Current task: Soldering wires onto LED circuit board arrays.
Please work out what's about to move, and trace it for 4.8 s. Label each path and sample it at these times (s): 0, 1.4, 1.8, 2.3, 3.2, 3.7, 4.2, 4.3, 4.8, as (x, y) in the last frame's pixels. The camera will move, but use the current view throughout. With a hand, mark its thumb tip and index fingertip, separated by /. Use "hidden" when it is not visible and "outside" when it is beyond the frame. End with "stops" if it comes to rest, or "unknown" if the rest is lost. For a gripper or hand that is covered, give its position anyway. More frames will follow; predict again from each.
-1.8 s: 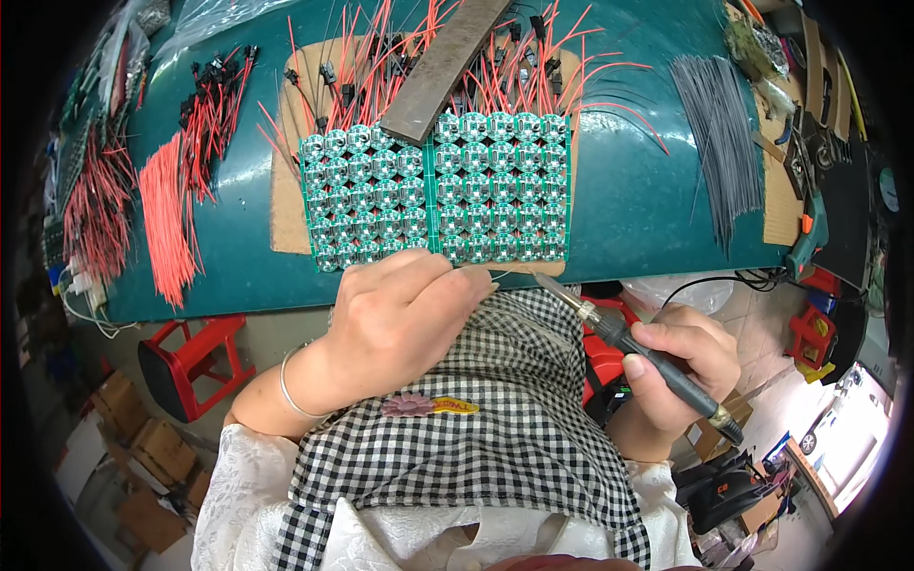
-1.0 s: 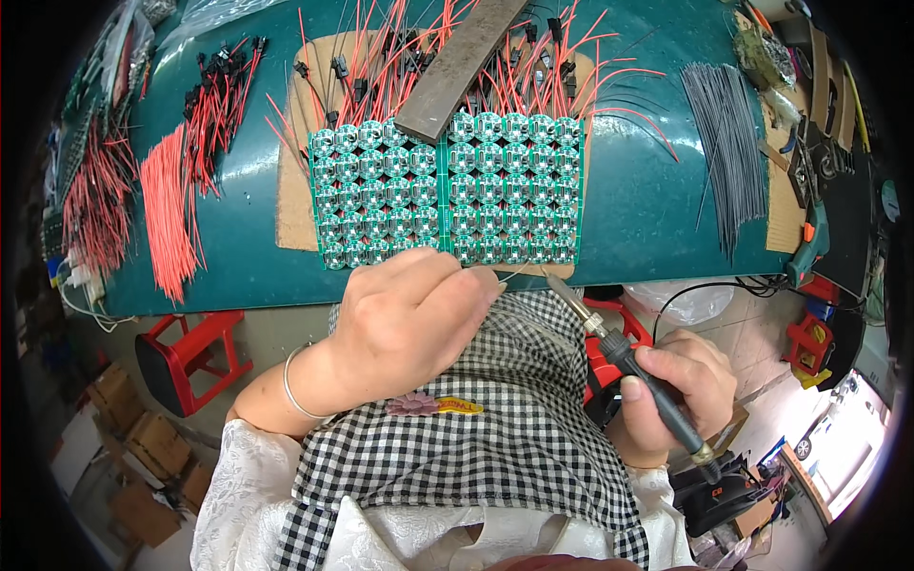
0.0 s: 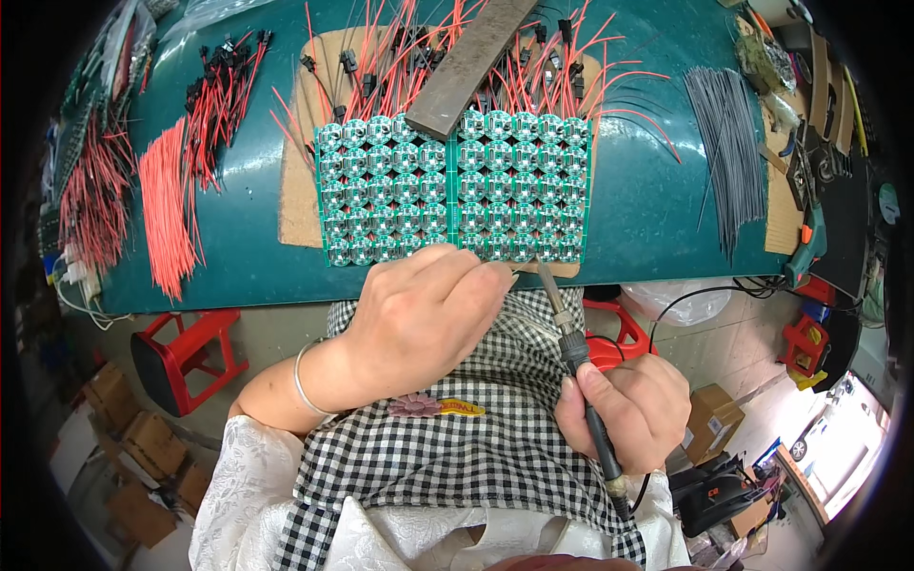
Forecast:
black soldering iron: (583, 374) (617, 348) (600, 345) (590, 340) (622, 313) (611, 317) (607, 314) (603, 314) (653, 318)
thin solder wire: (518, 270) (517, 247) (520, 246) (523, 239) (522, 221) (519, 225) (524, 217) (526, 216) (508, 215)
left hand: (490, 290)/(500, 275) (489, 261)/(497, 250) (491, 260)/(501, 246) (497, 254)/(504, 243) (492, 232)/(497, 222) (492, 238)/(500, 227) (495, 236)/(503, 223) (498, 233)/(506, 220) (481, 223)/(483, 214)
right hand: (566, 379)/(579, 371) (596, 351)/(627, 335) (584, 351)/(604, 340) (572, 355)/(596, 336) (599, 321)/(636, 295) (583, 322)/(619, 302) (576, 325)/(610, 302) (575, 326)/(607, 302) (625, 330)/(664, 307)

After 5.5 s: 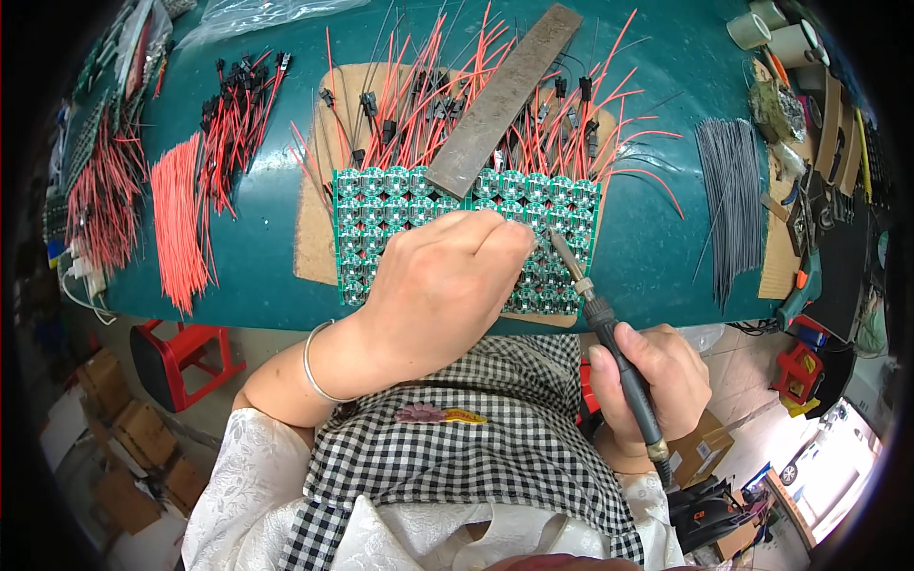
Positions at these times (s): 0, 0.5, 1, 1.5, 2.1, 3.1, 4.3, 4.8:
black soldering iron: (613, 343) (628, 352) (627, 317) (620, 312) (607, 319) (637, 301) (684, 274) (658, 301)
thin solder wire: (537, 240) (518, 242) (538, 218) (541, 217) (546, 209) (529, 220) (537, 227) (529, 252)
left hand: (509, 254)/(518, 242) (494, 251)/(501, 245) (505, 229)/(519, 217) (509, 233)/(522, 215) (517, 232)/(526, 218) (498, 230)/(511, 218) (507, 234)/(510, 228) (492, 260)/(504, 247)
right hand: (585, 346)/(617, 330) (604, 357)/(637, 336) (604, 322)/(638, 302) (598, 317)/(630, 298) (585, 318)/(614, 298) (616, 306)/(644, 280) (668, 301)/(682, 256) (642, 321)/(658, 284)

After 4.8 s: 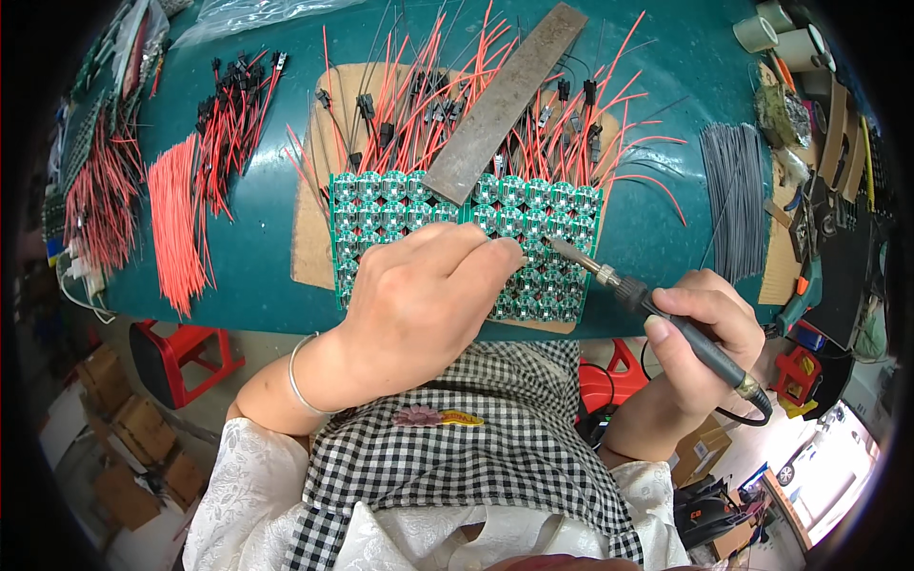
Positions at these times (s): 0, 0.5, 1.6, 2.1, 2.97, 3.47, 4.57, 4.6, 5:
black soldering iron: (658, 310) (676, 317) (670, 315) (652, 310) (639, 344) (648, 332) (626, 373) (626, 373) (637, 364)
thin solder wire: (530, 258) (531, 258) (521, 255) (504, 260) (519, 279) (524, 277) (514, 305) (514, 305) (522, 301)
left hand: (492, 266)/(504, 254) (495, 266)/(509, 251) (492, 255)/(495, 255) (477, 266)/(483, 262) (483, 290)/(500, 277) (494, 284)/(505, 272) (485, 308)/(494, 303) (485, 308)/(494, 302) (486, 309)/(501, 300)
right hand: (642, 329)/(658, 293) (656, 335)/(672, 296) (654, 334)/(672, 297) (639, 329)/(653, 296) (620, 357)/(640, 328) (634, 349)/(652, 319) (608, 383)/(628, 356) (607, 383)/(628, 356) (619, 377)/(637, 352)

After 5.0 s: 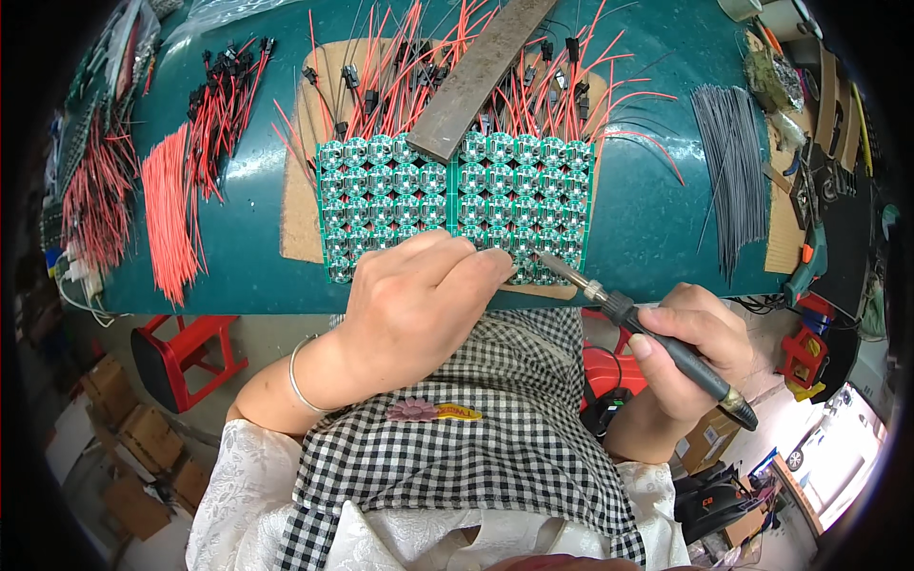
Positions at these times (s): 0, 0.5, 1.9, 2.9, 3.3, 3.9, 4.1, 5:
black soldering iron: (646, 328) (644, 320) (634, 370) (632, 354) (635, 355) (642, 382) (608, 384) (553, 391)
thin solder wire: (518, 266) (519, 264) (504, 294) (515, 288) (514, 290) (485, 303) (493, 297) (500, 286)
left hand: (481, 276)/(496, 264) (487, 271)/(500, 258) (475, 304)/(482, 299) (481, 305)/(496, 291) (482, 306)/(496, 291) (460, 310)/(457, 314) (459, 309)/(463, 305) (473, 298)/(481, 290)
right hand: (627, 343)/(645, 314) (627, 343)/(642, 305) (614, 382)/(636, 354) (614, 374)/(631, 342) (616, 371)/(634, 342) (623, 397)/(649, 370) (587, 388)/(613, 371) (536, 396)/(552, 386)

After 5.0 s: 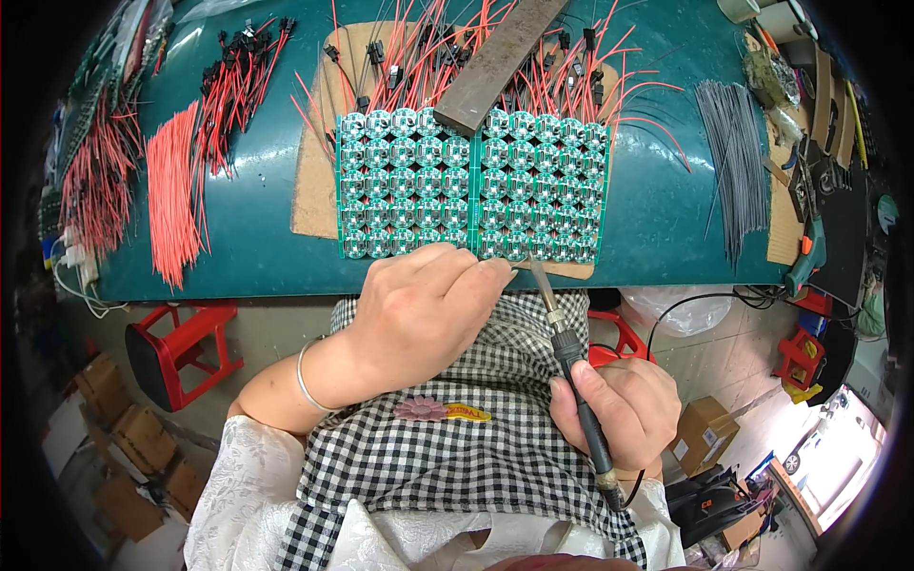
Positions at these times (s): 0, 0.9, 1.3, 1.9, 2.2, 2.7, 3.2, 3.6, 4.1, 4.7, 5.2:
black soldering iron: (574, 371) (617, 355) (603, 340) (630, 342) (630, 326) (599, 314) (653, 308) (629, 281) (615, 279) (646, 250) (611, 258)
thin solder wire: (518, 266) (513, 255) (515, 252) (504, 251) (518, 233) (519, 214) (514, 210) (524, 191) (526, 185) (527, 165) (533, 162)
left hand: (489, 279)/(500, 268) (486, 263)/(494, 254) (486, 263)/(497, 250) (483, 256)/(485, 258) (488, 244)/(497, 231) (493, 229)/(500, 215) (481, 219)/(491, 205) (491, 209)/(500, 192) (500, 198)/(499, 185) (499, 178)/(506, 160) (503, 177)/(512, 157)
right hand: (554, 379)/(574, 365) (596, 365)/(631, 344) (577, 349)/(608, 327) (607, 355)/(641, 333) (607, 336)/(642, 312) (578, 328)/(604, 303) (629, 321)/(663, 294) (608, 286)/(639, 260) (600, 293)/(625, 265) (622, 256)/(653, 230) (594, 266)/(618, 238)

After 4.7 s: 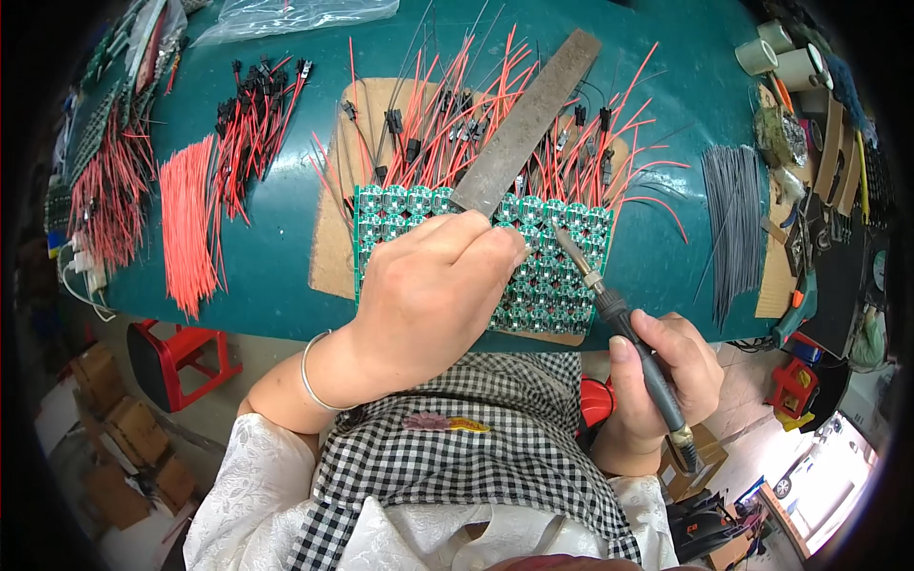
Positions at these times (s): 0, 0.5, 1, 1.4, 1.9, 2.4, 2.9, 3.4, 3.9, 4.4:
black soldering iron: (628, 333) (596, 338) (641, 342) (624, 326) (656, 322) (642, 299) (672, 330) (627, 333) (636, 327) (634, 325)
thin solder wire: (530, 248) (536, 241) (507, 265) (521, 245) (521, 245) (530, 238) (511, 268) (515, 269) (523, 263) (529, 261)
left hand: (503, 257)/(511, 246) (508, 251)/(517, 239) (481, 272)/(485, 264) (490, 256)/(501, 243) (490, 257)/(498, 244) (499, 250)/(509, 238) (490, 273)/(493, 266) (487, 277)/(494, 265) (491, 271)/(502, 258) (497, 270)/(509, 259)
right hand: (607, 335)/(637, 317) (581, 342)/(604, 324) (620, 344)/(651, 326) (605, 328)/(633, 305) (639, 332)/(663, 303) (629, 317)/(640, 280) (657, 351)/(678, 317) (612, 346)/(631, 316) (622, 342)/(639, 311) (619, 340)/(634, 309)

